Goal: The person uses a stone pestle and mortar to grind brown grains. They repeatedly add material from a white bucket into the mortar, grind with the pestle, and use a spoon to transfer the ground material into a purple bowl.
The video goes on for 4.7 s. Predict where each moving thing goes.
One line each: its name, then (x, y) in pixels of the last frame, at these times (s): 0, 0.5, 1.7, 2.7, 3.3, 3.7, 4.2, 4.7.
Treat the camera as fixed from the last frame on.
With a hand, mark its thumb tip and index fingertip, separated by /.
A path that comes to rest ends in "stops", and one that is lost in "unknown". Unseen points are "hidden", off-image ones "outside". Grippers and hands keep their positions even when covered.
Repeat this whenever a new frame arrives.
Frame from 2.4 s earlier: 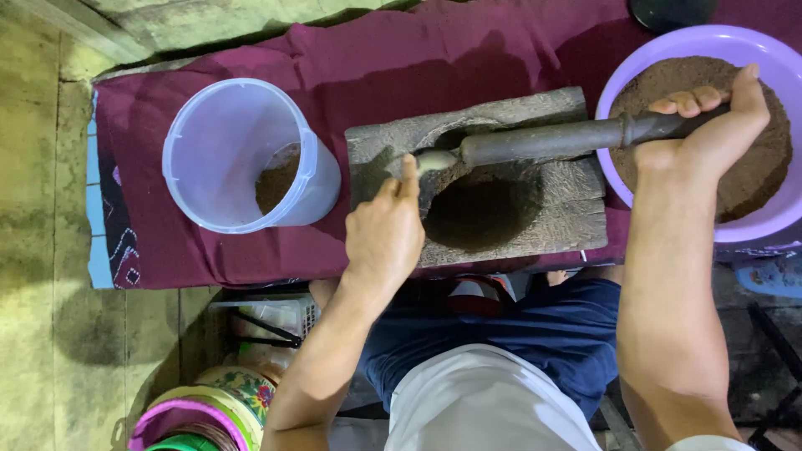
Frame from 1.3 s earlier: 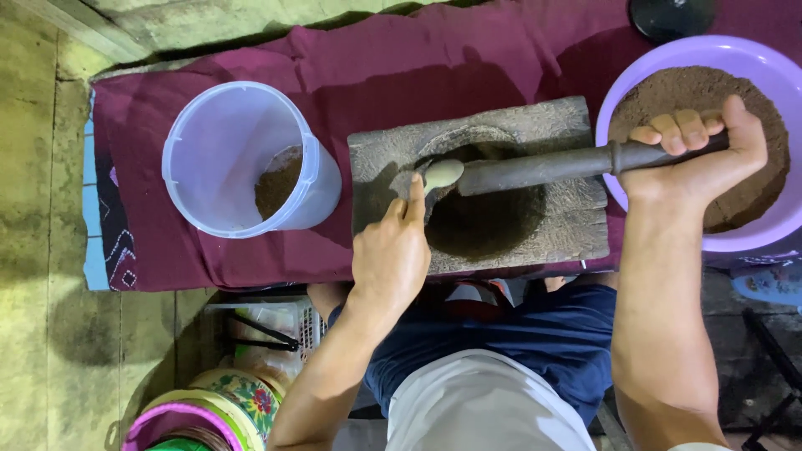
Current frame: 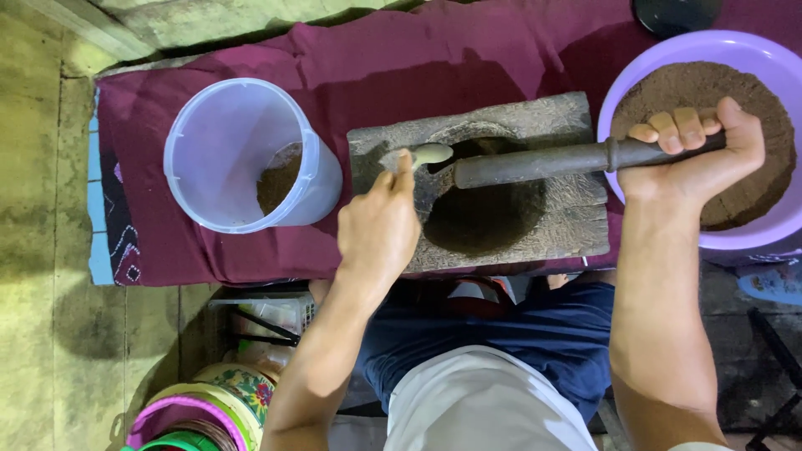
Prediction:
dark grey pestle: (591, 157) (591, 157) (591, 141) (490, 201) (490, 190) (513, 204) (534, 190) (520, 200)
metal spoon: (412, 160) (411, 169) (431, 183) (411, 100) stops
left hand: (400, 202)/(403, 150) (396, 208)/(400, 157) (418, 212)/(424, 173) (396, 132)/(403, 138) (396, 128)/(401, 134) (393, 134)/(402, 137) (393, 129)/(402, 134) (386, 138)/(400, 138)
right hand: (724, 108)/(713, 137) (718, 108)/(713, 135) (750, 84)/(709, 115) (495, 149)/(509, 202) (516, 134)/(526, 187) (547, 157)/(532, 179) (606, 128)/(611, 184) (563, 159)/(562, 188)

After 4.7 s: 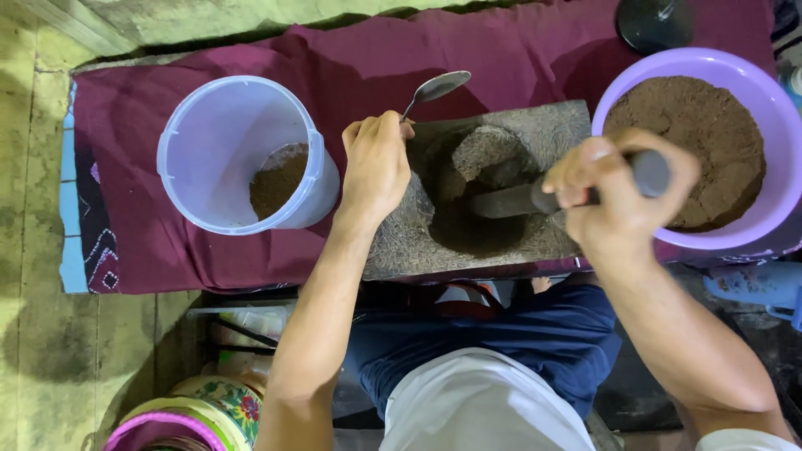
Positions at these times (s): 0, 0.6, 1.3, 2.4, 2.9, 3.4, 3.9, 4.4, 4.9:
dark grey pestle: (539, 197) (525, 195) (548, 179) (570, 171) (531, 185) (517, 190) (520, 185) (554, 190) (557, 201)
right hand: (582, 157)/(581, 185) (573, 157)/(566, 193) (636, 134)/(627, 176) (651, 128)/(642, 159) (567, 126)/(569, 172) (534, 143)/(549, 191) (541, 130)/(553, 178) (579, 131)/(587, 184) (598, 165)/(589, 198)

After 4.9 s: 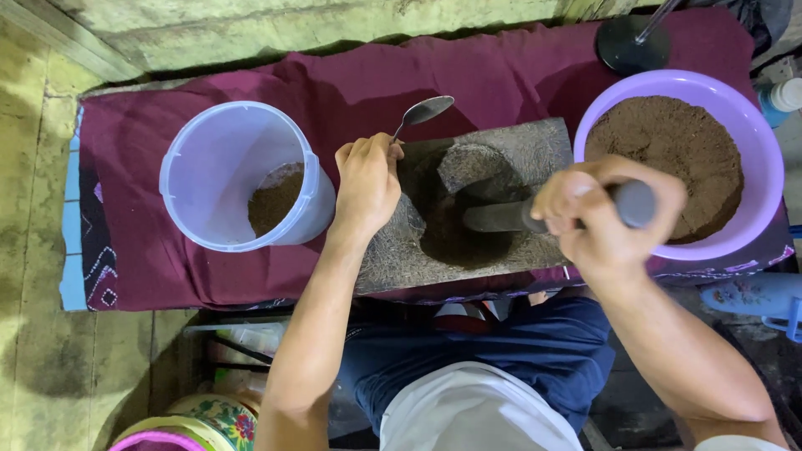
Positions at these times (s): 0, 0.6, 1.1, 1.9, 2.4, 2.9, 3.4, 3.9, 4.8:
dark grey pestle: (531, 214) (533, 211) (511, 214) (540, 206) (505, 207) (488, 206) (507, 197) (519, 197) (503, 207)
right hand: (567, 181)/(560, 211) (596, 187)/(594, 189) (546, 173)/(550, 210) (611, 166)/(624, 180) (538, 163)/(541, 202) (505, 164)/(517, 206) (539, 147)/(541, 187) (555, 165)/(554, 182) (517, 162)/(528, 206)

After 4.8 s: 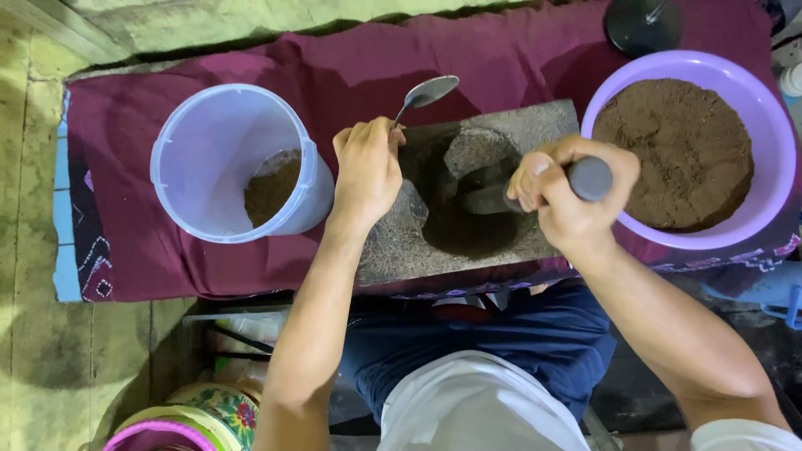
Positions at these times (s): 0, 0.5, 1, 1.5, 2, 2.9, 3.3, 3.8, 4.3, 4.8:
dark grey pestle: (511, 195) (497, 190) (491, 203) (547, 202) (539, 201) (512, 195) (560, 193) (529, 203) (511, 192) (523, 183)
right hand: (527, 148)/(538, 195) (520, 149)/(538, 187) (509, 177)/(527, 209) (618, 165)/(610, 194) (597, 153)/(606, 173) (534, 151)/(541, 185) (629, 141)/(626, 194) (566, 157)/(580, 167) (543, 146)/(544, 190) (563, 134)/(568, 176)

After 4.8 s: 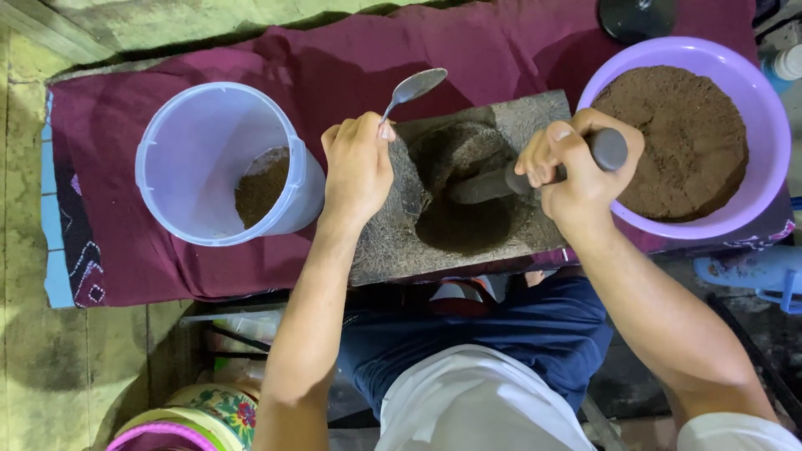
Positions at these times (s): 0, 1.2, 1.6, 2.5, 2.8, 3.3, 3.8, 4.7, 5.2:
dark grey pestle: (514, 178) (519, 179) (549, 180) (486, 182) (520, 183) (497, 193) (495, 191) (525, 205) (516, 211)
right hand: (553, 127)/(559, 170) (552, 147)/(566, 133) (608, 143)/(618, 153) (498, 138)/(516, 178) (562, 138)/(570, 164) (526, 162)/(533, 181) (520, 154)/(530, 192) (590, 178)/(587, 215) (568, 190)/(553, 220)

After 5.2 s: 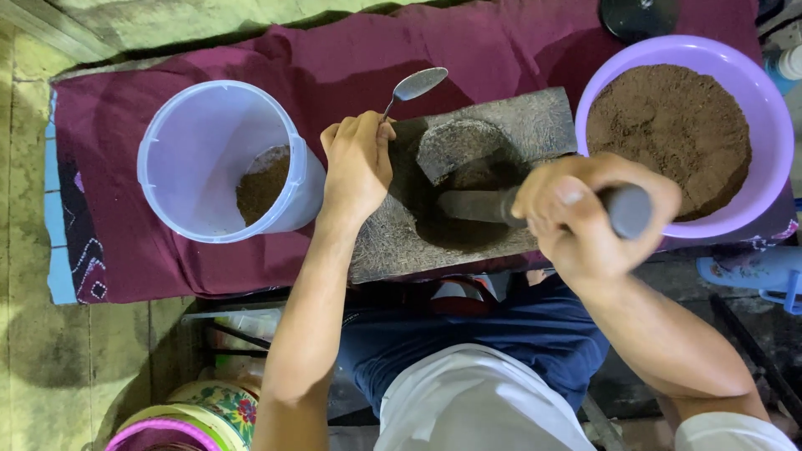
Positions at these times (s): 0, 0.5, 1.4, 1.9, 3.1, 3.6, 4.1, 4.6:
dark grey pestle: (514, 207) (507, 199) (537, 183) (551, 193) (550, 186) (519, 188) (509, 186) (492, 186)
right hand: (565, 185)/(550, 216) (537, 169)/(539, 189) (584, 147)/(601, 136) (618, 146)/(615, 203) (622, 144)/(621, 193) (561, 160)/(575, 142) (537, 145)/(545, 186) (517, 139)/(524, 183)

